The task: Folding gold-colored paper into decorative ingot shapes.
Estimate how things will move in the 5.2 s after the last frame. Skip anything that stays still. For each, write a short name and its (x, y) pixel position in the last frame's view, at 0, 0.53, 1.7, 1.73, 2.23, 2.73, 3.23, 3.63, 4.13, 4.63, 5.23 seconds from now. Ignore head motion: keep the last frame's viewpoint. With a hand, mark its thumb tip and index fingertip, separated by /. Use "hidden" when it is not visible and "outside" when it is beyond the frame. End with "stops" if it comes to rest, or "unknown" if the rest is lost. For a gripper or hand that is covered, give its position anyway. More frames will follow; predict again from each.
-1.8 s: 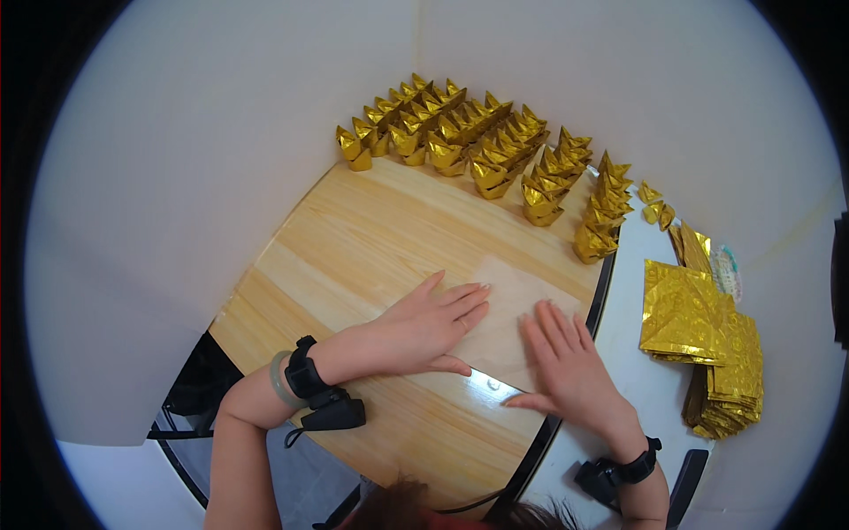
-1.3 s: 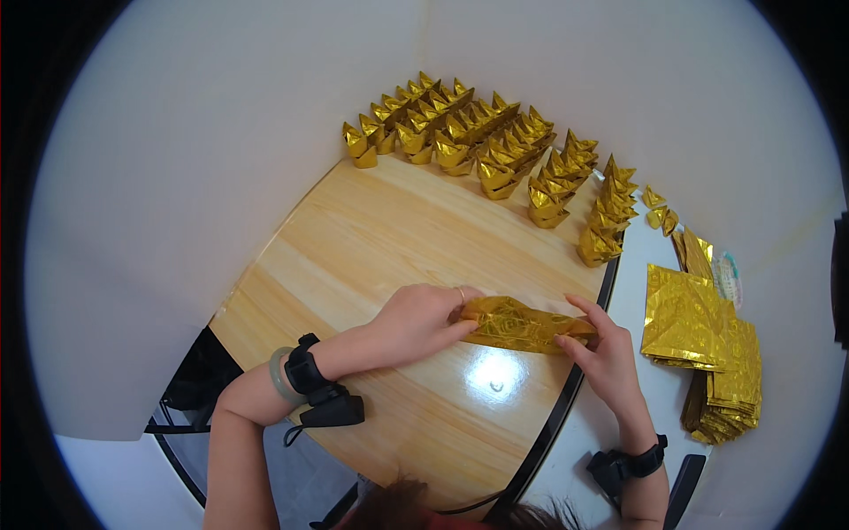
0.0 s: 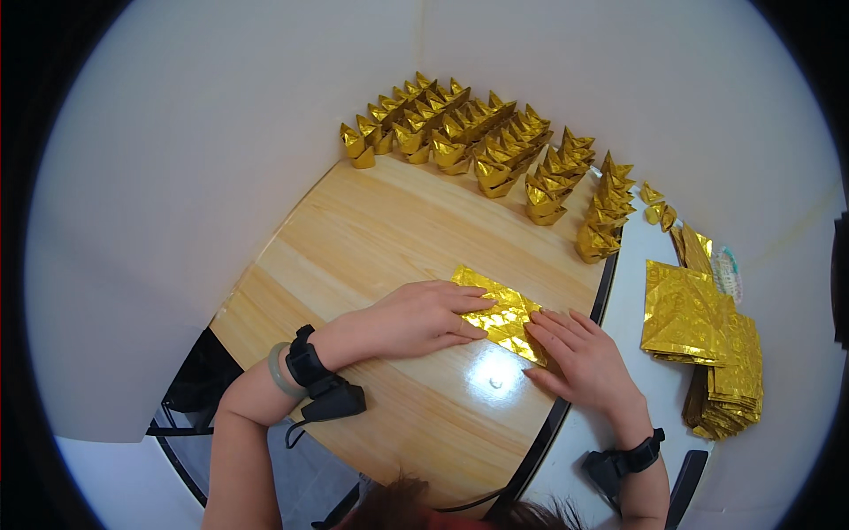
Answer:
gold foil paper sheet: (504, 317) (496, 311) (497, 357) (504, 350) (491, 332) (501, 340) (506, 341) (508, 339) (505, 349) (506, 331) (509, 331)
left hand: (465, 346)/(480, 335) (468, 342)/(480, 324) (486, 330)/(493, 316) (485, 329)/(492, 312) (463, 327)/(469, 272) (469, 352)/(480, 335) (466, 349)/(491, 331) (471, 355)/(489, 350) (473, 354)/(487, 333) (474, 343)/(485, 331) (470, 350)/(502, 315)
right hand: (532, 372)/(533, 326) (517, 371)/(522, 322) (542, 337)/(542, 320) (544, 335)/(546, 318) (521, 365)/(512, 330) (517, 368)/(515, 322) (535, 371)/(535, 322) (537, 353)/(544, 334) (541, 364)/(555, 336) (555, 345)/(550, 334) (520, 391)/(557, 310)

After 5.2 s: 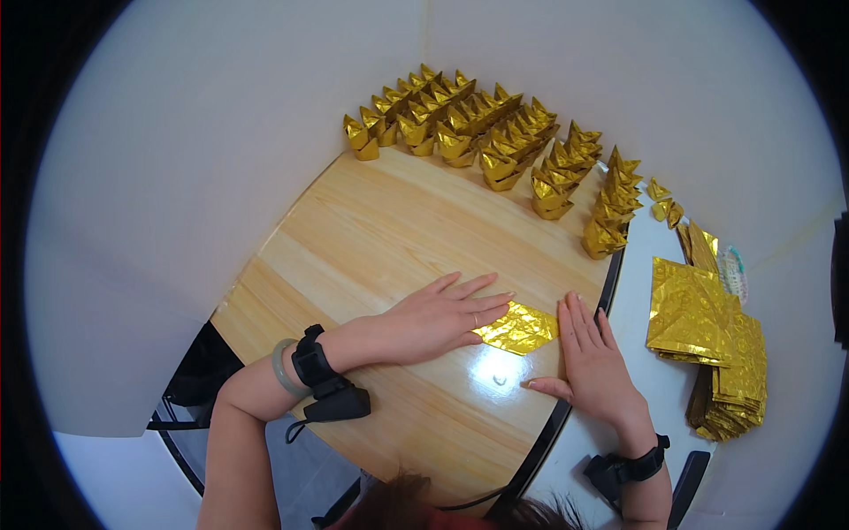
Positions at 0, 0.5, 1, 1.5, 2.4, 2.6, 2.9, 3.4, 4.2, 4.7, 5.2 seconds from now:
gold foil paper sheet: (513, 327) (506, 335) (513, 336) (514, 330) (512, 327) (512, 327) (516, 327) (498, 328) (497, 323) (496, 339) (490, 346)
left hand: (474, 345)/(507, 310) (476, 360)/(497, 325) (480, 369)/(502, 341) (482, 351)/(489, 337) (474, 341)/(498, 334) (477, 346)/(501, 335) (477, 338)/(500, 329) (489, 338)/(497, 310) (471, 354)/(501, 317) (491, 334)/(492, 319) (487, 332)/(482, 323)
right hand: (524, 388)/(562, 306) (521, 376)/(530, 329) (528, 368)/(526, 347) (535, 359)/(538, 341) (493, 389)/(511, 314) (502, 396)/(522, 314) (537, 363)/(553, 301) (523, 385)/(519, 344) (512, 347)/(521, 344) (516, 342)/(528, 329) (515, 364)/(521, 341)

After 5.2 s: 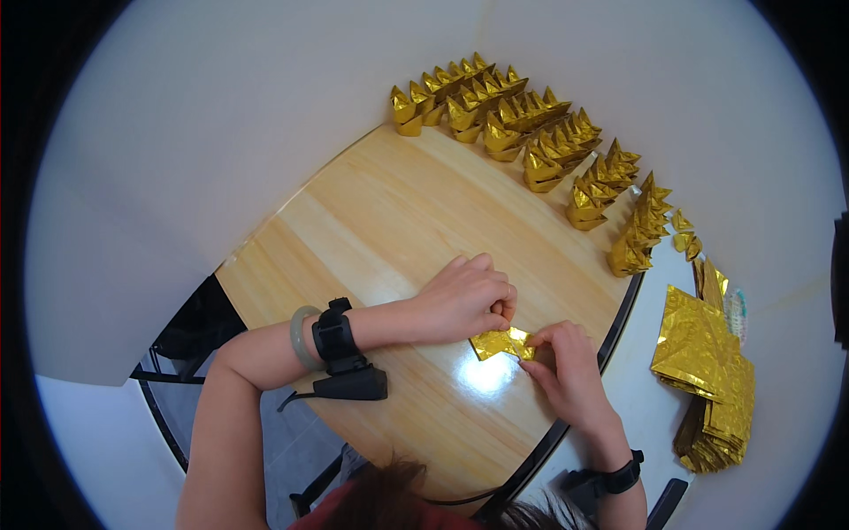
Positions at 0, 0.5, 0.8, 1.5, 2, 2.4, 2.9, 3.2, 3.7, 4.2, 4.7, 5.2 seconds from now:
gold foil paper sheet: (503, 343) (498, 342) (499, 342) (500, 342) (505, 344) (531, 340) (504, 347) (506, 350) (500, 345) (500, 343) (503, 345) (510, 344)
left hand: (502, 329)/(499, 319) (496, 328)/(499, 322) (492, 330)/(504, 325) (494, 331)/(512, 330) (510, 344)/(521, 333) (515, 337)/(524, 321) (474, 324)/(505, 329) (487, 343)/(505, 334) (484, 348)/(508, 339) (485, 341)/(512, 332) (487, 349)/(510, 335) (506, 347)/(510, 331)
right hand: (525, 365)/(535, 343) (524, 361)/(529, 333) (542, 358)/(537, 343) (526, 360)/(539, 340) (516, 358)/(537, 329) (529, 357)/(543, 326) (534, 369)/(524, 356) (543, 367)/(537, 358) (522, 364)/(530, 342) (518, 367)/(521, 354) (511, 361)/(536, 331) (518, 349)/(543, 335)

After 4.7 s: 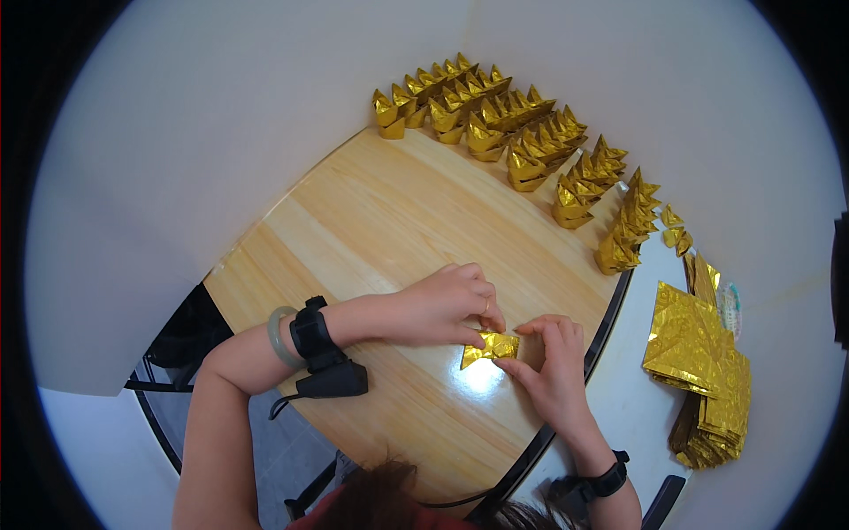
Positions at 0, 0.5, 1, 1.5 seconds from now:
gold foil paper sheet: (491, 347) (498, 347) (526, 342) (539, 345)
left hand: (475, 352)/(498, 337) (494, 349)/(498, 333) (511, 329)/(513, 331) (516, 325)/(521, 335)
right hand: (500, 363)/(525, 333) (506, 351)/(531, 336) (547, 338)/(524, 316) (557, 335)/(531, 330)

